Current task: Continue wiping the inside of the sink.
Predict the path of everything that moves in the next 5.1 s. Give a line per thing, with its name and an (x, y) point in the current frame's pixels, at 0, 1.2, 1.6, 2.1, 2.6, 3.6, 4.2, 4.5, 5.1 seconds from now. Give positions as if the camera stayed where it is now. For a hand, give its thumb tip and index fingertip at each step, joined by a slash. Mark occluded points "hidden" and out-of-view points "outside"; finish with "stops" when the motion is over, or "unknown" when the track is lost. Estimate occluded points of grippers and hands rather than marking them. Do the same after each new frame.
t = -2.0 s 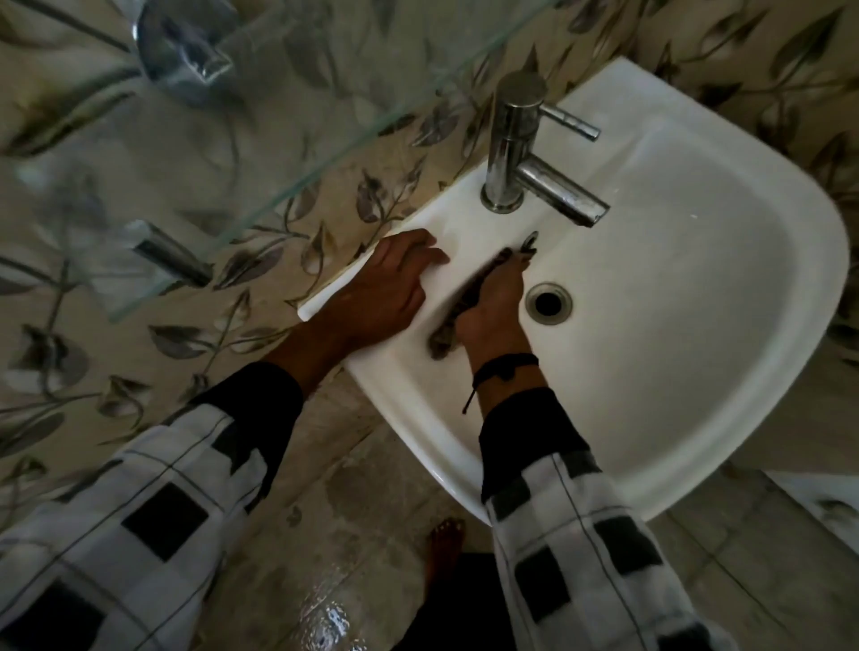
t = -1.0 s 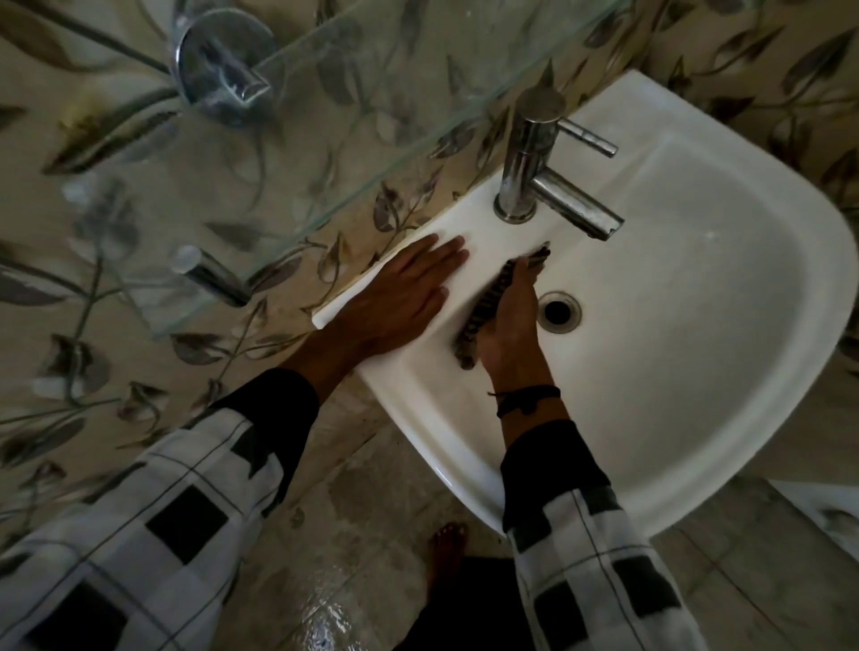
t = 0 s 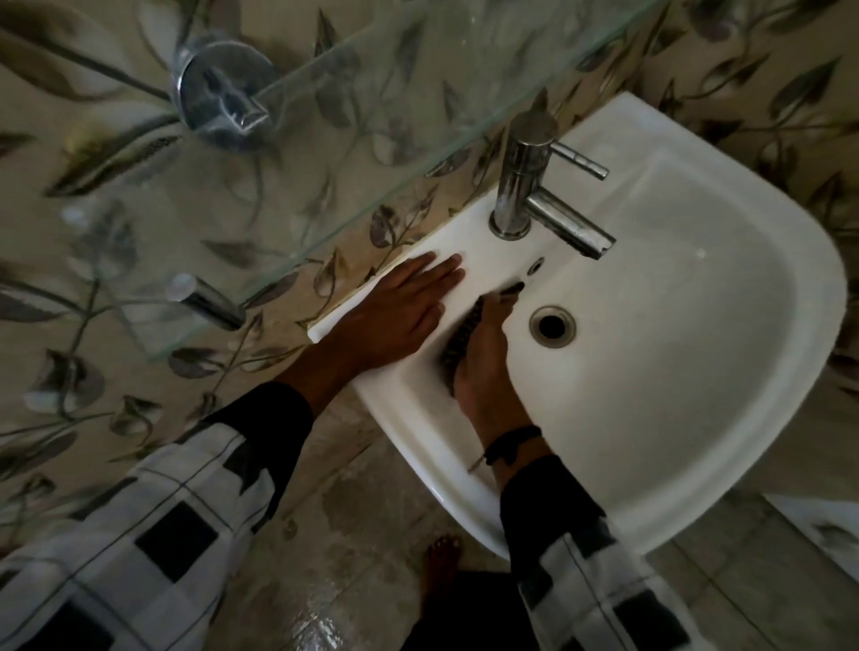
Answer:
dark patterned cleaning cloth: (467, 333) (449, 375) (455, 382) (463, 394) (460, 385) (464, 390) (515, 383) stops
left hand: (439, 302)/(455, 267) (423, 321)/(433, 289) (424, 323)/(430, 290) (425, 321)/(431, 288) (428, 321)/(432, 287) (425, 322)/(431, 287) (424, 321)/(431, 286) (424, 322)/(430, 289) (552, 303)/(590, 207)
right hand: (494, 288)/(493, 288) (450, 350)/(443, 370) (452, 357)/(452, 377) (459, 367)/(463, 347) (448, 373)/(449, 374) (451, 400)/(435, 373) (463, 393)/(472, 360) (455, 385)/(468, 364) (459, 385)/(457, 356)

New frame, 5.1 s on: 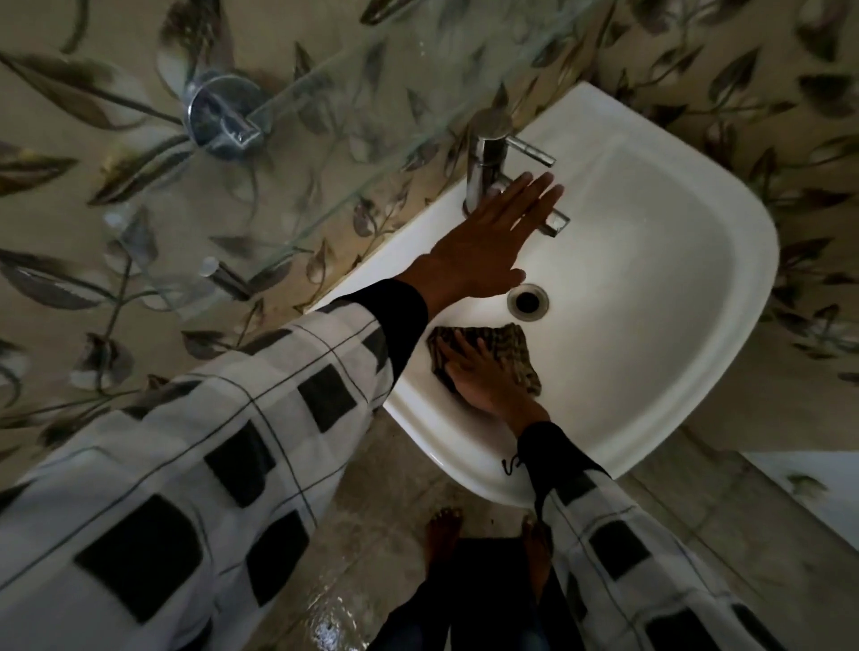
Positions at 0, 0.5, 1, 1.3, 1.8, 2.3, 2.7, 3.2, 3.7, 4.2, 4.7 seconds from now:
dark patterned cleaning cloth: (489, 354) (489, 352) (492, 355) (494, 354) (503, 345) (480, 369) (470, 376) (467, 385) (489, 412) (546, 398) (527, 420)
left hand: (520, 280)/(547, 192) (499, 273)/(546, 200) (544, 231)/(550, 204) (543, 216)/(547, 202) stops
right hand: (443, 358)/(442, 334) (447, 366)/(444, 335) (456, 366)/(451, 340) (451, 363)/(449, 338) (453, 352)/(458, 327) (450, 384)/(436, 352) (446, 392)/(424, 357) (445, 409)/(427, 383) (466, 420)/(452, 388) (496, 403)/(498, 384) (481, 434)/(468, 410)

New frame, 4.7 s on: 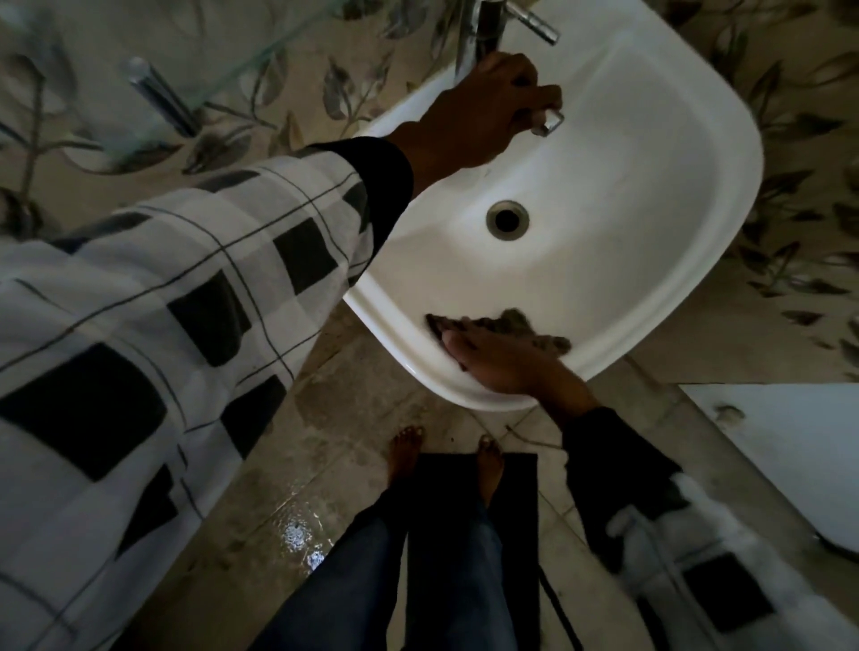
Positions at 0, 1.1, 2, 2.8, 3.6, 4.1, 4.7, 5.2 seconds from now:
dark patterned cleaning cloth: (497, 332) (557, 301) (548, 319) (535, 278) (543, 239) (552, 210) (567, 212) (587, 237)
left hand: (541, 114)/(550, 96) (545, 116)/(550, 103) (551, 100)/(545, 118) (555, 99)/(550, 116) (546, 94)/(525, 107) (544, 97)/(523, 108) (543, 101)/(522, 105) (549, 98)/(525, 113)
right hand: (451, 341)/(439, 320) (517, 326)/(496, 311) (523, 351)/(506, 310) (524, 309)/(503, 286) (510, 269)/(504, 235) (525, 230)/(521, 206) (535, 238)/(540, 210) (556, 271)/(553, 242)

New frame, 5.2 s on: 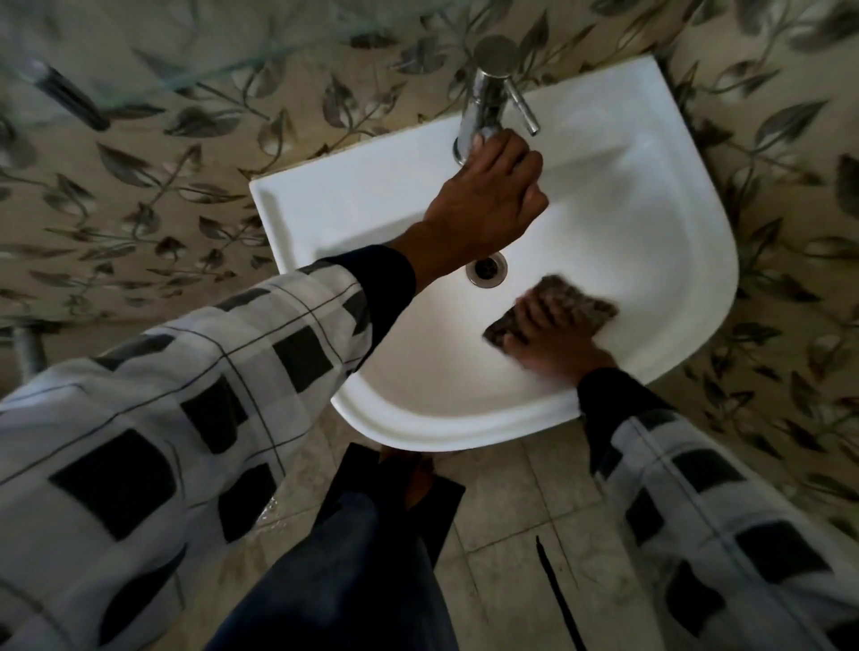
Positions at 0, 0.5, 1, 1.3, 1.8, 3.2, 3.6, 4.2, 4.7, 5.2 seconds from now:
dark patterned cleaning cloth: (550, 313) (511, 371) (549, 363) (551, 360) (543, 365) (614, 294) (656, 269) (648, 282) (629, 276) (650, 246)
right hand: (508, 333)/(521, 304) (493, 405)/(477, 379) (530, 404)/(519, 375) (507, 389)/(514, 390) (507, 393)/(500, 369) (569, 322)/(577, 299) (610, 308)/(623, 293) (601, 323)/(618, 308) (587, 302)/(603, 262) (614, 287)/(626, 252)

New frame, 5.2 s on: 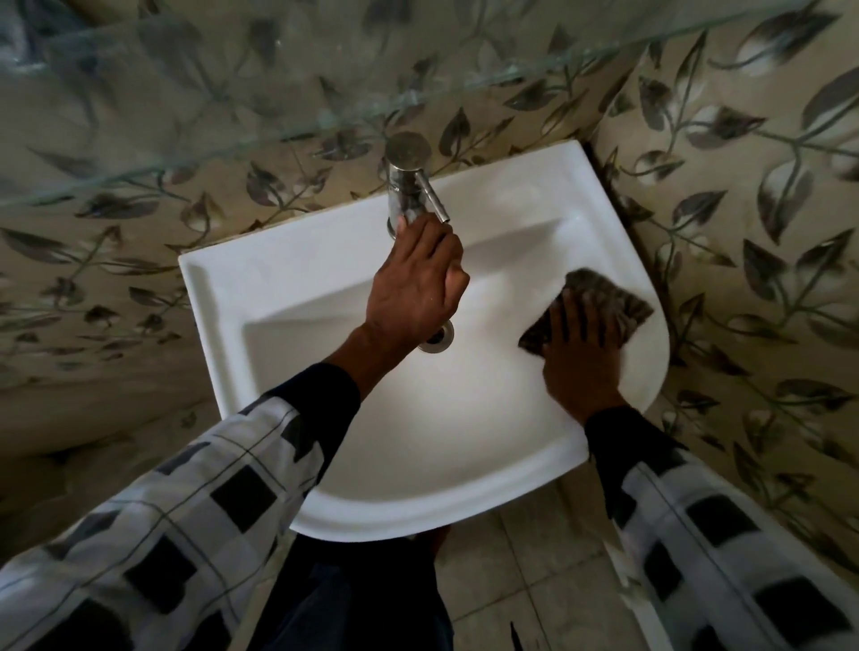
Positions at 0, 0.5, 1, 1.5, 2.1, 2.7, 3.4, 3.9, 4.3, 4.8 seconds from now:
dark patterned cleaning cloth: (587, 314) (473, 349) (537, 342) (548, 311) (535, 291) (517, 335) (553, 301) (558, 302) (544, 288) (570, 282)
right hand: (553, 355)/(566, 319) (463, 377)/(470, 379) (508, 396)/(508, 363) (514, 338)/(527, 297) (502, 316)/(509, 279) (484, 367)/(493, 334) (530, 324)/(532, 288) (532, 323)/(536, 288) (524, 309)/(523, 276) (550, 307)/(549, 269)

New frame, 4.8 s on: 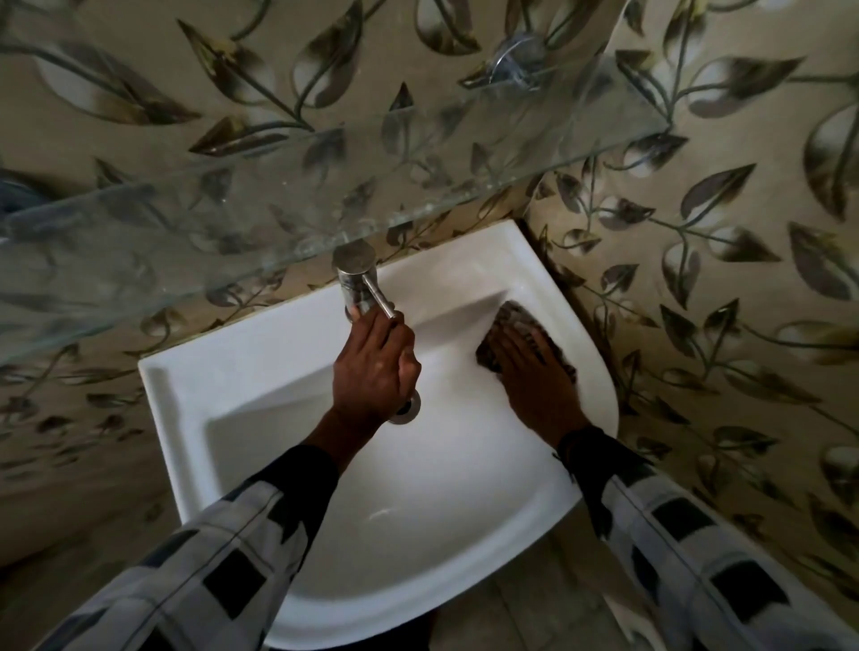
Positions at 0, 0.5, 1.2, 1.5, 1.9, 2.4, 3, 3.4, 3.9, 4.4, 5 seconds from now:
dark patterned cleaning cloth: (523, 344) (532, 329) (427, 437) (434, 402) (446, 410) (445, 404) (405, 413) (418, 420) (440, 402) (428, 428) (401, 418)
left hand: (400, 341)/(401, 343) (400, 342)/(404, 340) (400, 342)/(402, 339) (403, 344)/(401, 340) (402, 342)/(400, 340) (413, 357)/(410, 338) (389, 357)/(412, 339) (342, 382)/(362, 336) (310, 375)/(334, 341) stops
right hand: (509, 368)/(503, 333) (511, 354)/(507, 318) (418, 450)/(407, 422) (400, 419)/(402, 389) (421, 427)/(422, 394) (427, 423)/(420, 392) (379, 430)/(380, 398) (390, 434)/(389, 403) (415, 408)/(425, 380) (405, 444)/(400, 411) (372, 420)/(388, 390)

